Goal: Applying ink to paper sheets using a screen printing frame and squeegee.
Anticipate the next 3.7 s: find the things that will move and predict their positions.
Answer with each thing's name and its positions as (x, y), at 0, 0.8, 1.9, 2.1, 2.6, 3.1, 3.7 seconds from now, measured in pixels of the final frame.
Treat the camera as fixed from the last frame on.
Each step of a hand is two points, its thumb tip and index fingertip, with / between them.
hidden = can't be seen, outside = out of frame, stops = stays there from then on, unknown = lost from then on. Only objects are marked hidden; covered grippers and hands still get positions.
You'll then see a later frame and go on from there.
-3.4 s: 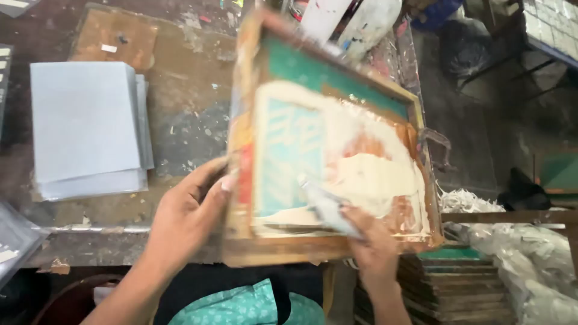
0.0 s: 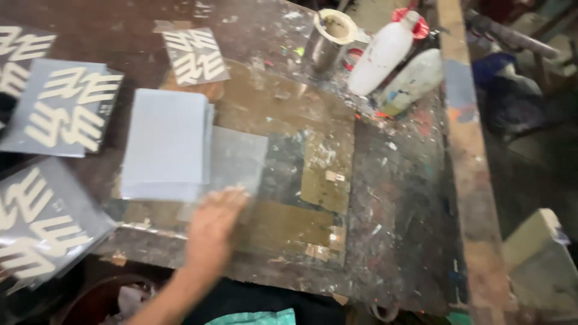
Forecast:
wooden screen printing frame: hidden hidden (328, 186) (327, 180) (331, 184) (353, 186) (357, 172)
metal squeegee: hidden hidden (418, 228) (396, 191) (379, 180) (348, 237) (302, 217)
translucent sheet: (230, 172) (315, 190) hidden hidden hidden hidden hidden
left hand: (235, 221)/(243, 193) (328, 273)/(327, 230) (255, 200)/(242, 186) (255, 201)/(240, 186) (252, 200)/(239, 186) (262, 205)/(255, 187) (278, 238)/(285, 215)

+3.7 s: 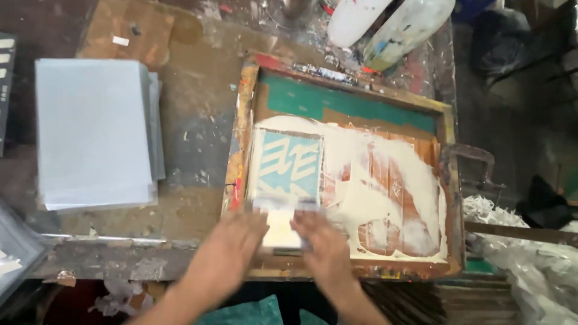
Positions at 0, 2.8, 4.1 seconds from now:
wooden screen printing frame: (345, 170) hidden (344, 192)
metal squeegee: (284, 224) hidden (280, 269)
left hand: (257, 251)/(264, 225) (320, 275)/(316, 224) (247, 280)/(243, 245)

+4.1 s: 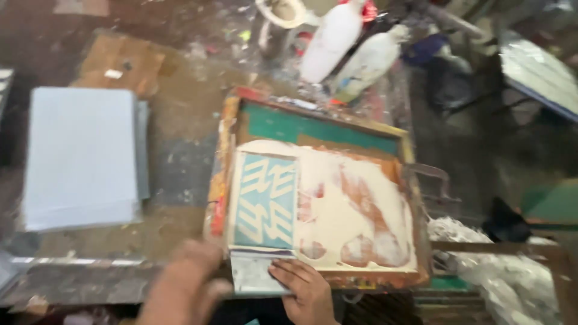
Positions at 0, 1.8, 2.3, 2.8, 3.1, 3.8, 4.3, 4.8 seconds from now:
wooden screen printing frame: (318, 191) hidden (407, 163) (435, 182) (389, 173) (301, 183) (321, 193) (325, 172)
metal squeegee: (260, 273) hidden (485, 229) (506, 254) (456, 232) (342, 192) (300, 244) (275, 181)
translucent sheet: hidden (133, 159) (235, 193) (274, 202) (122, 55) stops
left hand: (228, 286)/(221, 251) (116, 223)/(124, 195) (263, 250)/(261, 212) (309, 272)/(298, 222) (287, 264)/(282, 221) (201, 225)/(192, 204) (225, 236)/(211, 206) (258, 209)/(259, 187)

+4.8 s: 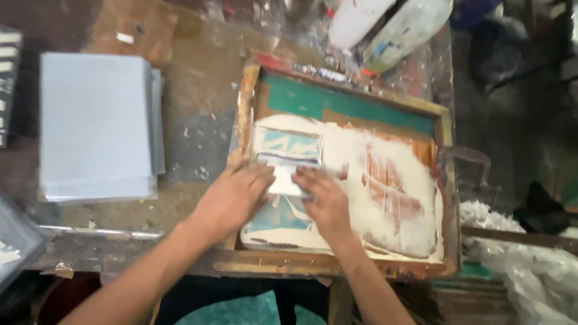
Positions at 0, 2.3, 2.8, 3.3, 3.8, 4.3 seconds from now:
wooden screen printing frame: (343, 170) hidden (399, 176) (335, 185) (339, 169) (331, 195)
metal squeegee: (289, 175) hidden (469, 250) (292, 250) (280, 194) (282, 259)
translucent sheet: hidden (291, 149) outside stops
left hand: (269, 203)/(271, 180) (328, 213)/(315, 170) (296, 272)/(293, 223) (231, 206)/(216, 187) (252, 223)/(259, 201) (218, 237)/(200, 207)

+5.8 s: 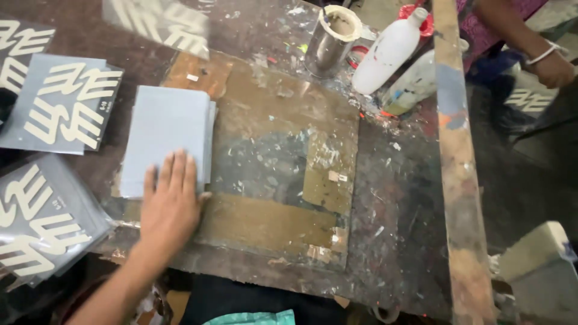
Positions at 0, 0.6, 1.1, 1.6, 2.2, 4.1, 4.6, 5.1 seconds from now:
wooden screen printing frame: hidden hidden (424, 199) (359, 198) (364, 185) hidden hidden (440, 198)
metal squeegee: hidden hidden (475, 266) (317, 260) (307, 228) hidden hidden (508, 261)
translucent sheet: (170, 140) (315, 163) (254, 53) stops
translucent sheet: hidden hidden hidden hidden hidden (184, 164) (316, 160) (254, 49)
left hand: (206, 188)/(186, 154) (341, 233)/(335, 194) (327, 272)/(325, 230) (272, 217)/(255, 195) (288, 249)/(291, 226) (189, 223)/(193, 194) (344, 221)/(338, 183) (324, 279)/(325, 243)

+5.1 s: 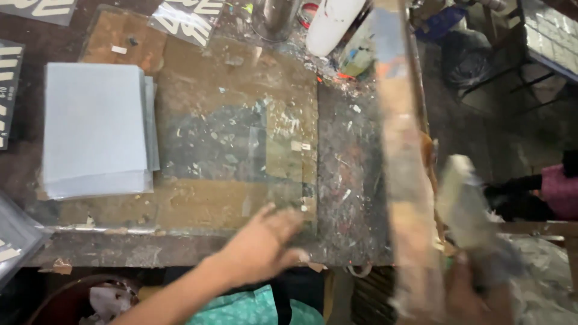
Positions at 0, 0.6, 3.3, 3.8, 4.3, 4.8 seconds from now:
wooden screen printing frame: (408, 162) (326, 169) hidden hidden hidden (299, 160)
metal squeegee: (474, 217) (285, 232) hidden hidden hidden (381, 191)
translucent sheet: hidden hidden (109, 146) (278, 125) (270, 166) hidden
left hand: (302, 260)/(299, 222) (230, 199)/(217, 181) (144, 203)/(144, 170) (310, 192)/(302, 152) (291, 239)/(288, 197) (201, 180)/(198, 171)
right hand: (468, 307)/(478, 302) (317, 249)/(302, 229) unknown

